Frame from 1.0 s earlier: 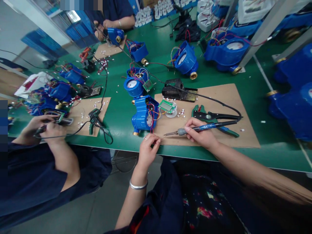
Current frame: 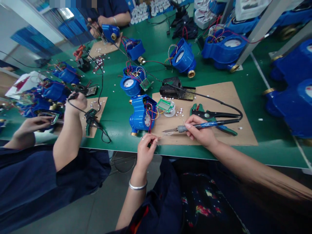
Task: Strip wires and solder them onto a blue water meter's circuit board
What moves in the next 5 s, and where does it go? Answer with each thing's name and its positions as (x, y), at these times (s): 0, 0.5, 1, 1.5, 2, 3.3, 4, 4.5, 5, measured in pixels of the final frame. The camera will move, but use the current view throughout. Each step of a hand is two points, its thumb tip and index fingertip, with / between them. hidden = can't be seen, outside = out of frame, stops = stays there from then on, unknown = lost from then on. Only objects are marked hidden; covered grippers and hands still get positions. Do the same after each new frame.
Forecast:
blue soldering iron with grey collar: (192, 127) (193, 126) (193, 126) (191, 129) (193, 129) (194, 127) (192, 128) (198, 125) (204, 113)
thin red and black meter wires: (151, 130) (152, 131) (152, 131) (152, 131) (152, 130) (155, 126) (155, 126) (155, 127) (163, 131)
left hand: (157, 139)/(158, 141) (156, 140)/(155, 136) (159, 140)/(161, 141) (160, 140)/(161, 141) (160, 139)/(161, 141) (161, 140)/(157, 126) (161, 140)/(158, 126) (161, 140)/(158, 128) (170, 139)/(170, 126)
right hand: (185, 125)/(187, 128) (186, 124)/(188, 126) (186, 123)/(187, 126) (183, 127)/(185, 130) (184, 126)/(187, 129) (185, 125)/(187, 128) (183, 127)/(186, 130) (191, 122)/(190, 123) (194, 116)/(191, 109)

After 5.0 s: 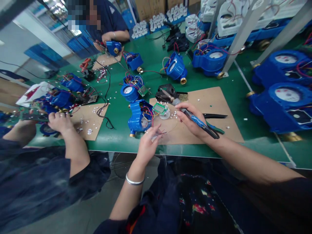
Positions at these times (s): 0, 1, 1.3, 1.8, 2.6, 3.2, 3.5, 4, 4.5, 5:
blue soldering iron with grey collar: (185, 112) (182, 108) (180, 112) (181, 110) (180, 110) (179, 108) (178, 107) (175, 104) (164, 105) (169, 99)
thin red and black meter wires: (155, 129) (159, 118) (163, 120) (162, 123) (160, 124) (156, 113) (155, 114) (153, 113) stops
left hand: (161, 136)/(161, 125) (163, 121)/(160, 120) (169, 123)/(167, 123) (163, 123)/(161, 118) (159, 128)/(164, 123) (155, 115)/(156, 110) (156, 113)/(158, 112) (156, 111)/(157, 111) (154, 110)/(155, 111) (153, 110)/(155, 110)
right hand: (178, 114)/(175, 109) (177, 111)/(173, 104) (174, 115)/(170, 107) (174, 114)/(171, 105) (174, 114)/(171, 105) (174, 112)/(172, 103) (174, 110)/(171, 102) (172, 108)/(168, 100) (163, 109)/(156, 98) (167, 105)/(164, 95)

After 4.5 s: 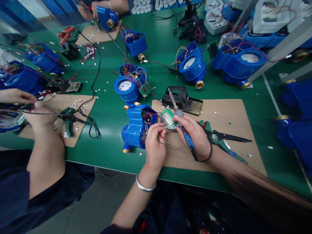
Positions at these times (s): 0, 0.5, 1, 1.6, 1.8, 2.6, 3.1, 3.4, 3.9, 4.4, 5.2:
blue soldering iron with grey collar: (183, 126) (202, 127) (210, 128) (209, 128) (209, 128) (213, 127) (177, 140) (181, 138) (183, 132) (201, 134) (216, 130)
left hand: (165, 130)/(167, 131) (164, 129)/(167, 129) (164, 129)/(166, 128) (164, 128)/(166, 128) (164, 129)/(166, 128) (165, 129)/(167, 129) (164, 133)/(166, 133) (164, 134)/(167, 133) (168, 138)/(169, 138) (166, 133)/(168, 134) unknown
right hand: (179, 129)/(175, 116) (195, 134)/(193, 117) (205, 126)/(202, 124) (201, 128)/(200, 126) (201, 128)/(200, 126) (210, 128)/(206, 118) (169, 150)/(166, 143) (173, 141)/(168, 136) (176, 134)/(170, 127) (190, 136)/(187, 128) (204, 124)/(203, 126)

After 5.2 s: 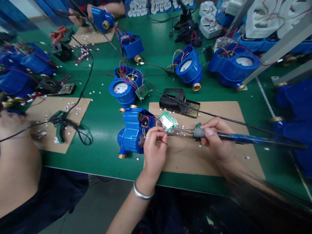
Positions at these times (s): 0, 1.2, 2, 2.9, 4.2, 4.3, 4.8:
blue soldering iron with grey collar: (215, 135) (217, 133) (171, 146) (182, 136) (212, 140) stops
thin red and black meter wires: hidden (162, 137) (157, 142) (157, 143) (162, 139) stops
right hand: (203, 129)/(203, 130) (208, 128)/(205, 128) (164, 151)/(155, 141) (172, 137)/(168, 124) (199, 135)/(198, 135) stops

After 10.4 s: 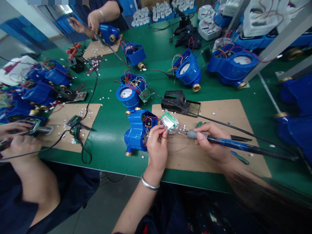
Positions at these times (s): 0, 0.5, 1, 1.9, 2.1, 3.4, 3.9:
left hand: (167, 132)/(167, 132) (167, 132)/(168, 132) (167, 132)/(168, 132) (164, 132)/(162, 126) (164, 133)/(165, 128) (167, 132)/(169, 133) (166, 132)/(169, 133)

